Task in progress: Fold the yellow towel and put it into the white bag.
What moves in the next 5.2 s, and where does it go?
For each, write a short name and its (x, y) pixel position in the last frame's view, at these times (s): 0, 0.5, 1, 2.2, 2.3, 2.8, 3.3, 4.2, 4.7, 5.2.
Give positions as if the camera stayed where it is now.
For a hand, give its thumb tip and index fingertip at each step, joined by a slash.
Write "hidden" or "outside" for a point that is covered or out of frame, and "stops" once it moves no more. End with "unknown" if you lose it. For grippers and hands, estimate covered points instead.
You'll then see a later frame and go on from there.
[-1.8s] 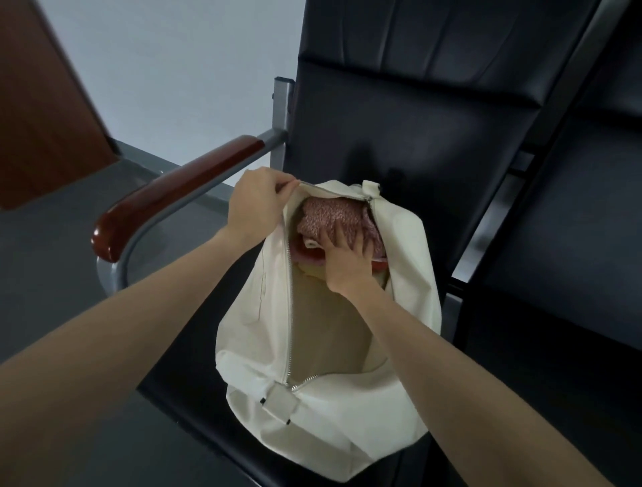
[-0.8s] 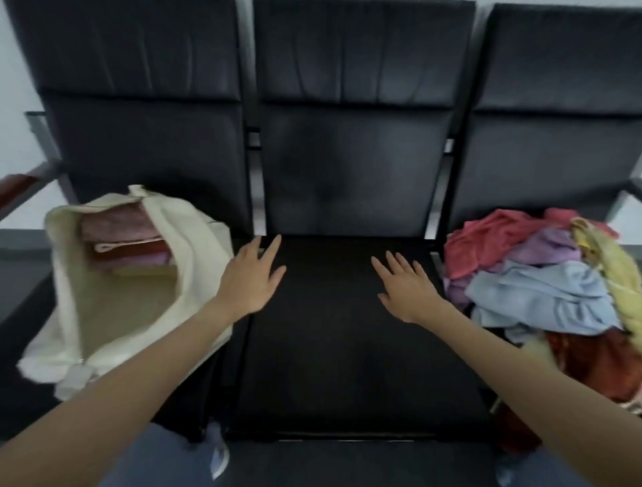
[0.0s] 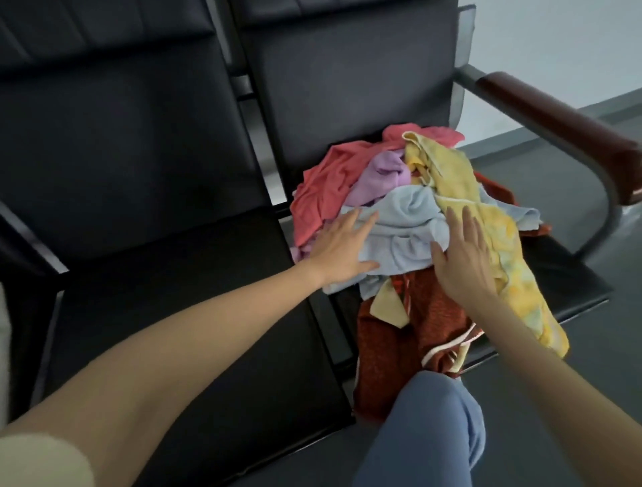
yellow towel: (492, 236) (485, 216) (387, 255) (61, 353) (60, 344) (110, 379) (142, 359) (147, 379) (170, 378) (174, 376)
left hand: (378, 262)/(373, 211) (413, 240)/(404, 200) (333, 243)/(334, 253) outside outside (1, 277)/(9, 266) (156, 396)/(162, 383) outside/(8, 326) (36, 359)/(45, 364) (54, 352)/(70, 352)
right hand: (433, 243)/(451, 209) (490, 220)/(486, 230) (329, 300)/(317, 278) (250, 329)/(259, 319) (263, 328)/(272, 316) (252, 376)/(261, 369) (261, 348)/(260, 338) (269, 336)/(260, 326) (283, 335)/(271, 337) (261, 357)/(269, 361)

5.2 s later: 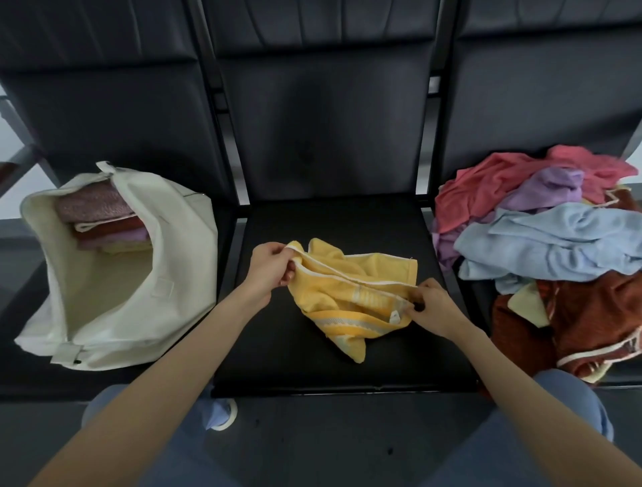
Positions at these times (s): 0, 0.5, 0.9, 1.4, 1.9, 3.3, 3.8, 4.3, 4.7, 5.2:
yellow towel: (353, 296) (342, 249) (299, 204) (315, 267) (338, 217) (335, 287) (332, 285) (349, 294) (341, 301) (332, 308)
left hand: (291, 250)/(298, 254) (241, 170)/(249, 172) (165, 75)/(175, 70) (149, 150)/(164, 148) (199, 113)/(210, 109) (394, 368)/(387, 337) (395, 332)/(387, 333) (401, 359)/(391, 368) (333, 354)/(330, 366) (284, 355)/(272, 375)
right hand: (407, 309)/(415, 314) (439, 230)/(437, 232) (443, 168)/(440, 170) (450, 199)/(454, 188) (471, 128)/(463, 123) (419, 347)/(418, 336) (425, 262)/(433, 262) (431, 251)/(434, 253) (368, 219)/(377, 217) (309, 239)/(315, 249)

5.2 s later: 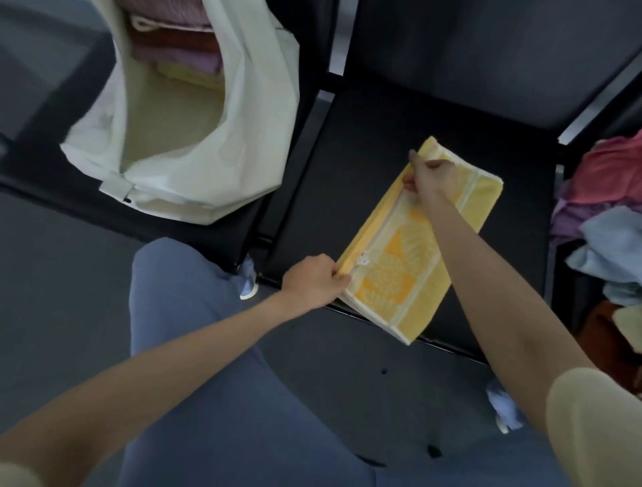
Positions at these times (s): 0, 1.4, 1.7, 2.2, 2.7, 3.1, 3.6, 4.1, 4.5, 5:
yellow towel: (416, 246) (427, 251) (420, 243) (416, 238) (414, 283) (404, 264) (389, 256) (256, 134) (212, 53) (150, 63)
left hand: (347, 275)/(330, 291) (379, 278)/(388, 277) (391, 245)/(376, 241) (357, 288)/(380, 264) (387, 277)/(394, 271) (385, 242)/(369, 229) (365, 252)/(347, 251) (194, 92)/(178, 87) (147, 99)/(114, 103) (49, 59)/(44, 92)
right hand: (415, 151)/(416, 166) (479, 320)/(466, 312) (464, 293)/(462, 290) (443, 326)/(435, 281) (476, 293)/(472, 293) (453, 276)/(467, 254) (423, 255)/(446, 255) (260, 133)/(284, 129) (201, 32)/(206, 5) (143, 47)/(163, 43)

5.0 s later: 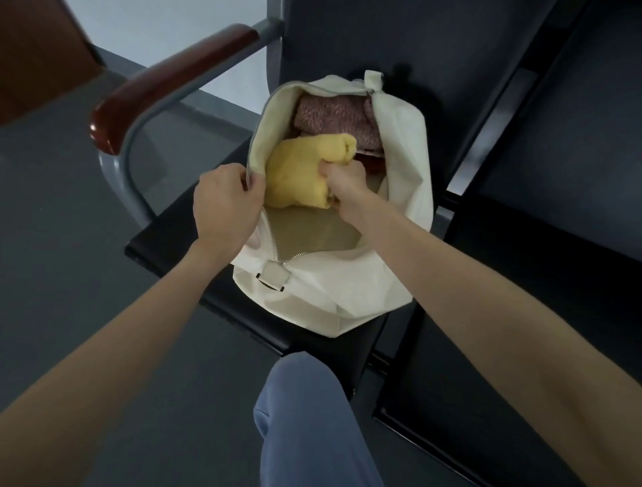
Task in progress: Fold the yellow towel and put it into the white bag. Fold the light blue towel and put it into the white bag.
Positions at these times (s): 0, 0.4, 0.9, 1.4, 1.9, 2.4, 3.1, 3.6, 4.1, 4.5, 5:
yellow towel: (303, 171) (302, 206) (306, 205) (309, 202) stops
light blue towel: outside outside outside outside outside outside outside outside outside outside (620, 439)
left hand: (251, 172)/(241, 201) (252, 175)/(240, 203) (252, 175)/(240, 202) (263, 182)/(248, 194) (454, 240)/(440, 188) outside outside outside outside (610, 284)/(615, 286) (450, 355)/(455, 352)
right hand: (322, 167)/(332, 162) (310, 208)/(305, 176) (327, 231)/(299, 211) (324, 220)/(317, 209) (608, 296)/(608, 236) outside outside outside outside outside outside

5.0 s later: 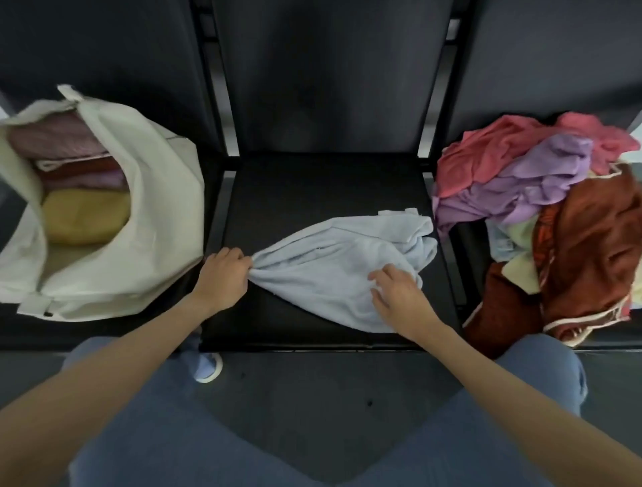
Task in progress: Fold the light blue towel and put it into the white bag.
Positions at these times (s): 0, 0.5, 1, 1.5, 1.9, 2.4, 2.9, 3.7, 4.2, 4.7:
light blue towel: (346, 269) (341, 281) (344, 286) (345, 295) (348, 295) (349, 294) (340, 289) (340, 246) (333, 218) (340, 168)
left hand: (237, 276)/(242, 273) (238, 283)/(232, 289) (345, 239)/(346, 234) (399, 238)/(389, 242) (389, 222)/(395, 219) (397, 223)/(400, 221) (252, 258)/(247, 254) (207, 207)/(193, 214) (66, 61)/(109, 73) (159, 38)/(184, 44)
right hand: (375, 290)/(372, 278) (366, 251)/(363, 232) (387, 271)/(388, 265) (402, 271)/(409, 267) (404, 242)/(407, 237) (403, 230)/(408, 217) (405, 239)/(408, 232) (502, 213)/(498, 204) (587, 142)/(574, 137) (530, 90)/(531, 88)

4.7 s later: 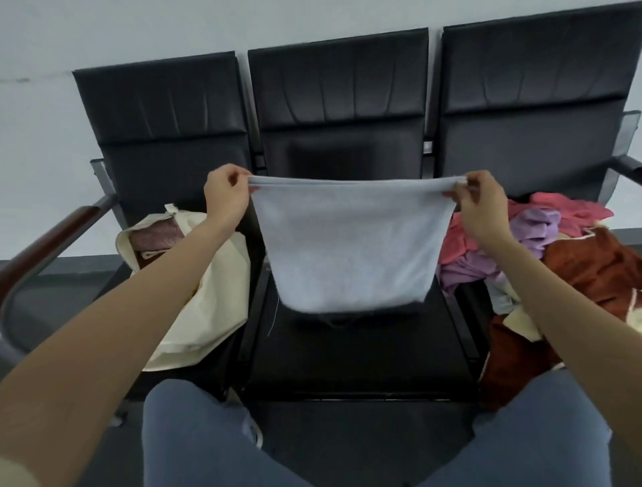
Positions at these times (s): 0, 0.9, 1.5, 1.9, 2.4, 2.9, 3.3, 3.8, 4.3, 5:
light blue towel: (351, 244) (352, 305) (349, 301) (351, 303) (358, 314) (333, 319) (334, 325) (336, 323) (339, 335) (341, 322)
left hand: (241, 179)/(253, 180) (286, 371)/(287, 362) (408, 344)/(412, 341) (416, 343)/(410, 346) (407, 361)/(403, 363) (326, 356)/(315, 362) (291, 376)/(282, 386) (299, 365)/(283, 368) (303, 385)/(294, 384) (314, 328)/(306, 326)
right hand: (459, 185)/(459, 184) (422, 346)/(424, 340) (424, 342)/(425, 336) (419, 284)/(426, 287) (423, 275)/(426, 274) (342, 255)/(347, 254) (318, 268)/(326, 269) (372, 348)/(389, 342) (377, 375)/(385, 377) (370, 324)/(380, 326)

